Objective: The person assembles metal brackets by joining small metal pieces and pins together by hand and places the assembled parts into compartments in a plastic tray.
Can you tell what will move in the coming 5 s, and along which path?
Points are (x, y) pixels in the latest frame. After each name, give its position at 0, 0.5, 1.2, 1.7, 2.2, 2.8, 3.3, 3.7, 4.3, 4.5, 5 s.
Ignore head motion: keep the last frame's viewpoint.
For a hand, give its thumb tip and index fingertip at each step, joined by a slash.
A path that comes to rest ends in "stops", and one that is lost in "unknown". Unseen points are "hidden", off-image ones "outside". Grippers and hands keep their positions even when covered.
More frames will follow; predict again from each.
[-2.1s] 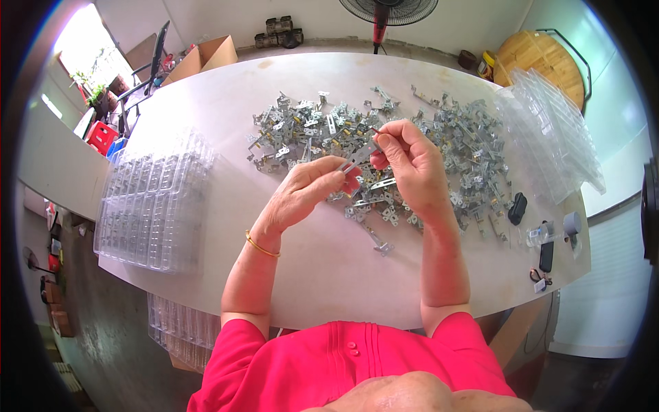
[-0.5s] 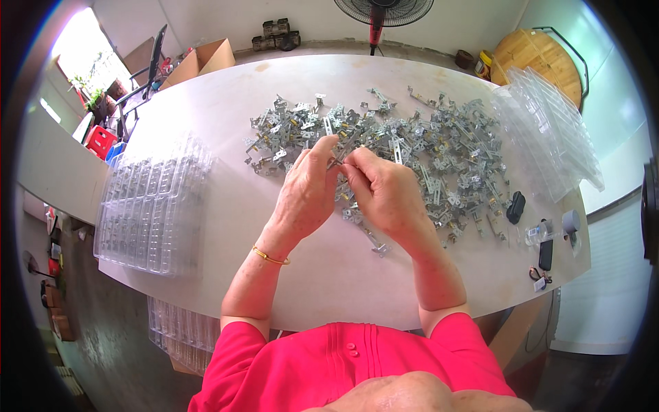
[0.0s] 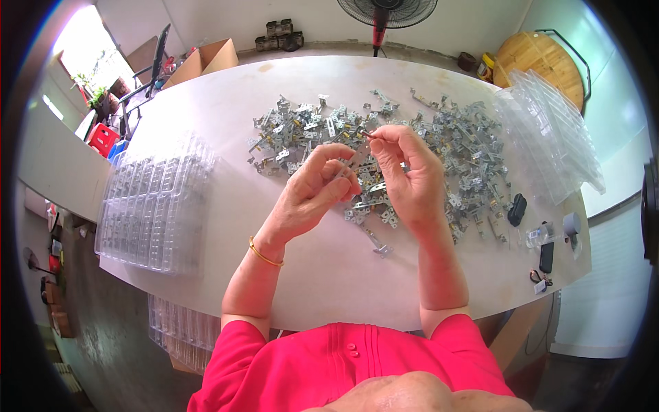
flat slotted metal bracket: (356, 158) (350, 162) (284, 124) (124, 213) (134, 221) (143, 220) (144, 220) (142, 223) hidden hidden hidden
thin metal pin tool: (368, 136) (367, 135) (309, 204) (269, 311) (269, 307) (268, 310) (267, 309) (268, 310) (264, 311) stops
left hand: (344, 179)/(350, 152) (351, 179)/(349, 155) (282, 149)/(272, 138) (129, 220)/(126, 218) (139, 225)/(136, 226) (144, 228)/(140, 226) (145, 228)/(141, 228) (146, 229)/(142, 229) (153, 207)/(150, 208) (219, 177)/(218, 175) (256, 147)/(254, 144)
right hand: (376, 143)/(378, 136) (375, 143)/(374, 142) (314, 205)/(314, 201) (276, 306)/(275, 305) (278, 305)/(276, 304) (277, 308)/(275, 305) (276, 308)/(275, 305) (276, 309)/(275, 306) (274, 310)/(274, 307) stops

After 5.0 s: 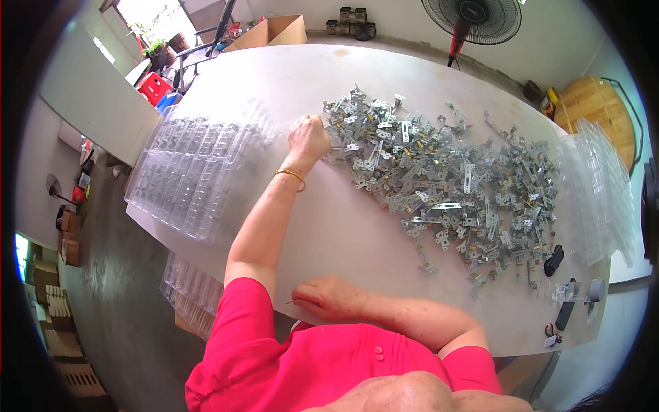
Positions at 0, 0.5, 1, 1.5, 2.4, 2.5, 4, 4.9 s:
thin metal pin tool: (289, 301) (290, 302) (290, 304) (290, 304) hidden hidden (431, 180) (424, 184)
metal bracket with brass fitting: hidden hidden hidden (321, 117) (363, 148) (365, 152) (415, 173) (418, 187)
left hand: (321, 131)/(319, 127) (319, 129)/(319, 127) (316, 122)/(318, 118) (312, 116)/(313, 114) (360, 152)/(376, 141) (361, 156)/(379, 144) (406, 171)/(405, 169) (410, 188)/(414, 180)
right hand: (299, 304)/(301, 299) (299, 305)/(303, 301) (299, 305)/(303, 301) (299, 305)/(303, 301) (332, 258)/(329, 253) (344, 246)/(342, 241) (438, 192)/(439, 185) (431, 190)/(433, 187)

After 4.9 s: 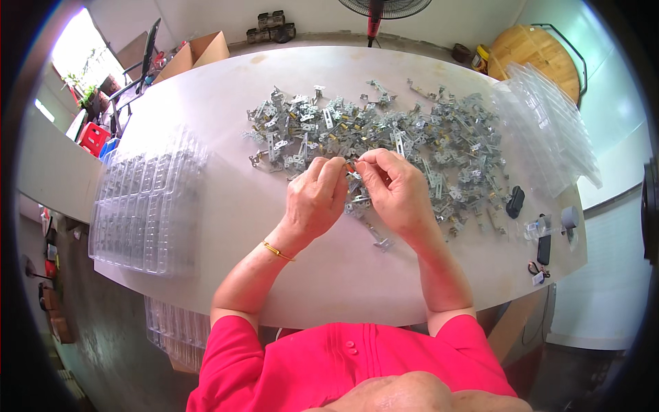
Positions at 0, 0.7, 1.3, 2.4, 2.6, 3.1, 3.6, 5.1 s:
thin metal pin tool: (353, 162) (373, 144) (355, 158) (365, 170) (374, 146) (366, 150) (355, 154) (344, 165)
metal bracket with brass fitting: (348, 167) (346, 169) (336, 159) (358, 178) (351, 172) (348, 166) (327, 149) (343, 171)
left hand: (341, 170)/(343, 161) (338, 165)/(340, 166) (326, 156)/(330, 161) (351, 185)/(354, 182) (343, 173)/(343, 175) (323, 152)/(344, 158) (315, 149)/(334, 136) (342, 173)/(341, 173)
right hand: (362, 166)/(363, 163) (377, 149)/(380, 150) (363, 163)/(367, 162) (369, 163)/(367, 167) (376, 156)/(376, 156) (371, 157)/(371, 159) (370, 147)/(364, 153) (354, 170)/(356, 167)

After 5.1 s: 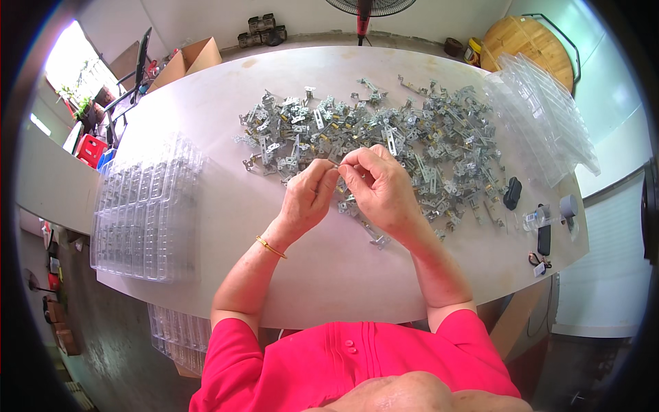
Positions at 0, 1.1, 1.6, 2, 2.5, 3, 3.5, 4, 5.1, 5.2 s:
thin metal pin tool: (336, 165) (343, 159) (349, 168) (344, 161) (344, 158) (358, 141) (343, 164) (343, 171) stops
metal bracket with brass fitting: (336, 171) (324, 155) (336, 165) (346, 177) (348, 177) (350, 173) (337, 157) (341, 164) stops
left hand: (334, 173)/(333, 173) (312, 155)/(327, 168) (330, 172)/(330, 174) (340, 182)/(338, 179) (344, 184)/(338, 175) (347, 190)/(357, 165) (337, 176)/(337, 144) (342, 183)/(341, 147) (345, 185)/(346, 151) (344, 184)/(344, 151)
right hand: (346, 169)/(347, 166) (351, 166)/(354, 165) (355, 166)/(353, 163) (350, 167)/(347, 173) (350, 164)/(348, 169) (364, 150)/(361, 151) (356, 170)/(360, 170) (351, 175)/(359, 177) stops

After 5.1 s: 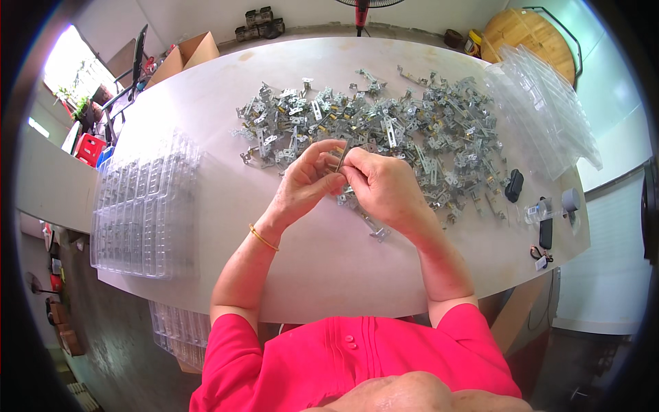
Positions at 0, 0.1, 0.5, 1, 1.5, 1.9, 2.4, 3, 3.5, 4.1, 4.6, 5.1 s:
thin metal pin tool: (341, 165) (341, 164) (356, 142) (366, 143) (326, 196) (299, 232) (273, 268) (273, 270) (271, 270) (270, 271) (268, 272) (271, 291)
metal bracket with brass fitting: (342, 158) (341, 158) (348, 155) (361, 162) (359, 154) (196, 152) (120, 163) (135, 165) (139, 165) (140, 167) hidden hidden
left hand: (343, 177)/(343, 142) (341, 176)/(342, 142) (342, 178)/(347, 148) (354, 182)/(360, 161) (350, 175)/(344, 164) (193, 170)/(191, 161) (122, 167)/(121, 172) (134, 167)/(130, 173) (141, 170)/(135, 173) (140, 171)/(137, 172) (154, 151)/(146, 152) (262, 167)/(260, 165)
right hand: (348, 167)/(353, 168) (348, 169)/(353, 168) (363, 143)/(367, 143) (375, 141)/(375, 142) (376, 135)/(375, 137) (294, 214)/(297, 214) (283, 268)/(283, 266) (282, 270)/(284, 267) (280, 271)/(283, 268) (280, 271)/(283, 267) (278, 271)/(281, 267) (284, 290)/(289, 285)

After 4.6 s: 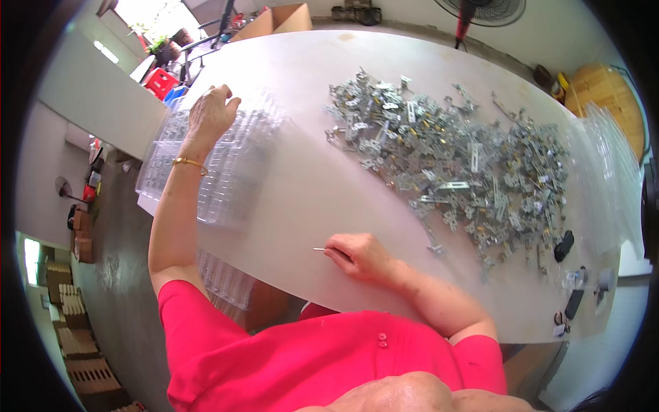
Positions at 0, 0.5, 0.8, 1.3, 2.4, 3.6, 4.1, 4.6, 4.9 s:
thin metal pin tool: (319, 249) (315, 269) (316, 266) (317, 264) (318, 262) (431, 163) (430, 162) (447, 146) (434, 158)
small gray metal bracket: hidden hidden hidden hidden (350, 129) (420, 153) (431, 158) (432, 166) (417, 150)
left hand: (239, 101)/(230, 100) (345, 149)/(343, 146) (341, 132)/(335, 133) (352, 120)/(342, 125) (341, 117)/(343, 124) (417, 155)/(422, 161) (422, 163)/(425, 157) (426, 172)/(427, 167) (412, 148)/(422, 156)
right hand: (330, 252)/(333, 249) (328, 271)/(334, 268) (328, 268)/(336, 266) (329, 268)/(337, 264) (328, 264)/(333, 261) (439, 164)/(444, 167) (437, 165)/(443, 157) (451, 158)/(452, 158) (443, 165)/(445, 166)

